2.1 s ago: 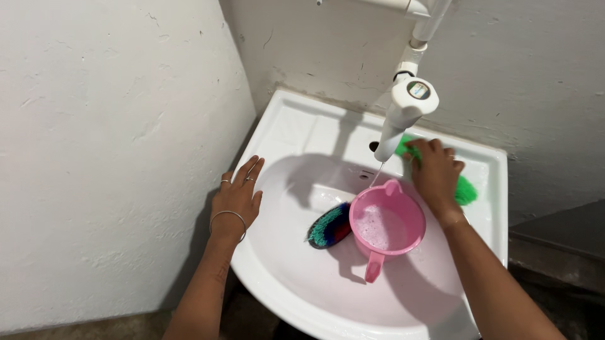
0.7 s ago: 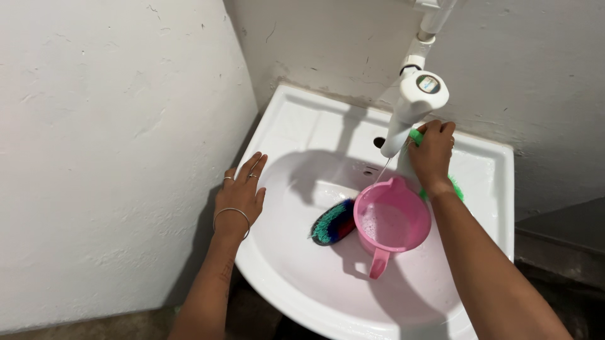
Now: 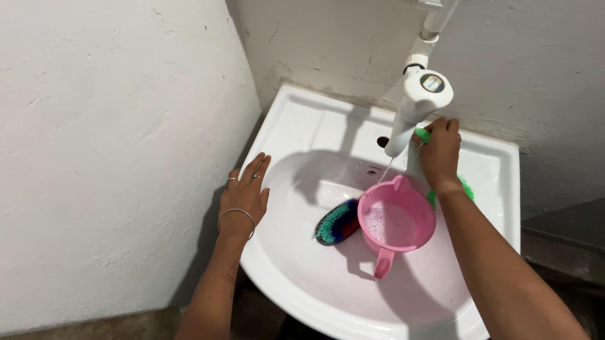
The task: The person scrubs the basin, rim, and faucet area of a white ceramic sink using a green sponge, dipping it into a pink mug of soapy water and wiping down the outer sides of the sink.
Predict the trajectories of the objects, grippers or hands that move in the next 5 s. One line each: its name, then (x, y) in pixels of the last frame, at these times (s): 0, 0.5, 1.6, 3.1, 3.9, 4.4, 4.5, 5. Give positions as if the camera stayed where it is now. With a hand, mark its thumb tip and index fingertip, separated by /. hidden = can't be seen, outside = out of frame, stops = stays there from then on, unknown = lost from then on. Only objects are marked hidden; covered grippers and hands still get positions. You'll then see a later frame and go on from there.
green sponge: (442, 167) (442, 167) (462, 167) (433, 160) (429, 167) (429, 167) (440, 172) (433, 171)
right hand: (415, 136)/(426, 130) (418, 138)/(427, 130) (451, 158)/(433, 141) (412, 142)/(401, 137) (398, 140)/(400, 129) (384, 144)/(395, 138) (415, 159)/(406, 149) (406, 151)/(402, 143)

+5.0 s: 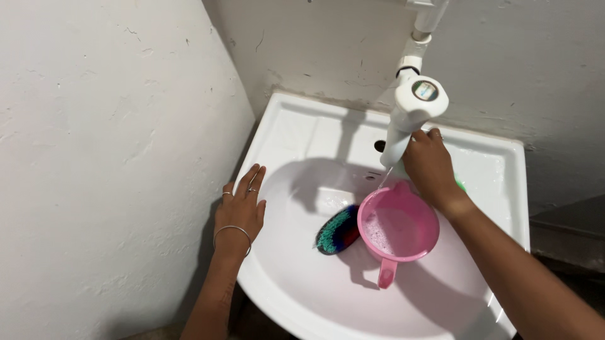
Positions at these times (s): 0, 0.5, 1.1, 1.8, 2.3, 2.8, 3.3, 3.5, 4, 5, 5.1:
green sponge: (436, 176) (431, 170) (435, 177) (413, 163) (412, 163) (404, 156) (401, 163) (403, 159) (372, 158) (373, 146) (366, 156)
right hand: (407, 156)/(402, 148) (401, 145)/(398, 139) (403, 156)/(396, 145) (380, 150)/(375, 139) (387, 150)/(379, 139) (380, 144)/(372, 132) (378, 158)/(367, 149) (379, 149)/(368, 139) (348, 150)/(332, 143) (352, 141)/(331, 133) (352, 153)/(334, 150)

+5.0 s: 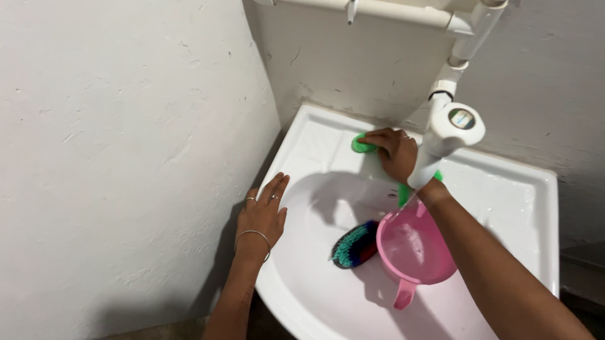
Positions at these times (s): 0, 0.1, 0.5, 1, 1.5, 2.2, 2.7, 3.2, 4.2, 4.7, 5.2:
green sponge: (396, 162) (387, 172) (380, 161) (405, 153) (457, 173) (503, 191) (391, 158) (424, 170) (443, 182) (439, 177) (409, 172)
right hand: (375, 156)/(355, 146) (374, 167)/(356, 163) (367, 154)/(347, 140) (387, 146)/(370, 131) (439, 164)/(424, 150) (488, 182)/(470, 166) (386, 162)/(359, 139) (396, 171)/(376, 156) (413, 167)/(413, 157) (420, 169)/(406, 153) (404, 157)/(384, 141)

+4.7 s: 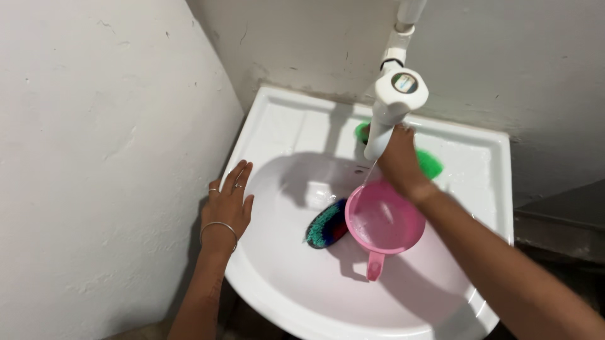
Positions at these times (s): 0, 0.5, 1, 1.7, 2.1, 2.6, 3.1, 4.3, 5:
green sponge: (399, 151) (370, 149) (456, 182) (492, 168) (479, 165) (426, 166) (480, 188) (499, 245) (467, 180)
right hand: (381, 145)/(365, 130) (364, 135)/(343, 120) (441, 181)/(435, 145) (479, 164)/(466, 135) (468, 158)/(468, 121) (405, 155)/(403, 135) (471, 166)/(486, 151) (497, 219)/(536, 205) (473, 176)/(468, 144)

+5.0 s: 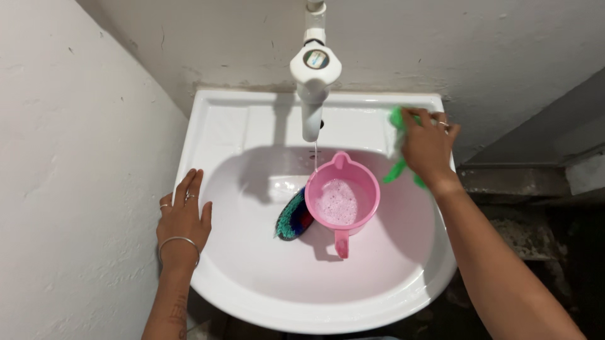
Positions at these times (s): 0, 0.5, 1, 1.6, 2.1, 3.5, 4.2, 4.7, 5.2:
green sponge: (410, 147) (417, 162) (377, 160) (416, 158) (297, 132) (378, 151) (365, 142) (437, 164) (443, 228)
right hand: (414, 142)/(405, 113) (419, 147)/(406, 118) (375, 153)/(362, 133) (406, 147)/(394, 132) (279, 127)/(264, 120) (344, 141)/(337, 127) (336, 149)/(327, 137) (422, 177)/(426, 136) (411, 212)/(434, 174)

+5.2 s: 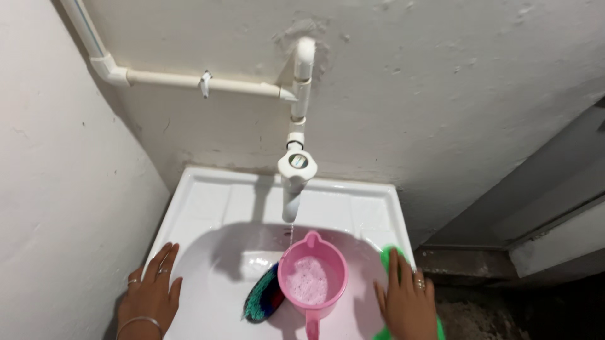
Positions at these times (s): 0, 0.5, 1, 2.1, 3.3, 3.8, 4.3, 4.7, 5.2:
green sponge: (405, 297) (405, 303) (405, 297) (407, 265) (316, 289) (330, 289) (366, 245) (378, 239) (388, 250)
left hand: (179, 280)/(175, 247) (180, 281)/(175, 249) (181, 280)/(176, 249) (183, 277)/(177, 248) (182, 279)/(177, 249) (271, 279)/(274, 263) (379, 297)/(354, 253) (385, 280)/(366, 242) (388, 264)/(374, 242)
right hand: (377, 282)/(394, 247) (387, 288)/(399, 254) (404, 293)/(396, 255) (389, 244)/(408, 222) (309, 284)/(303, 284) (313, 275)/(297, 247) (360, 248)/(355, 229) (368, 226)/(362, 215) (390, 234)/(376, 220)

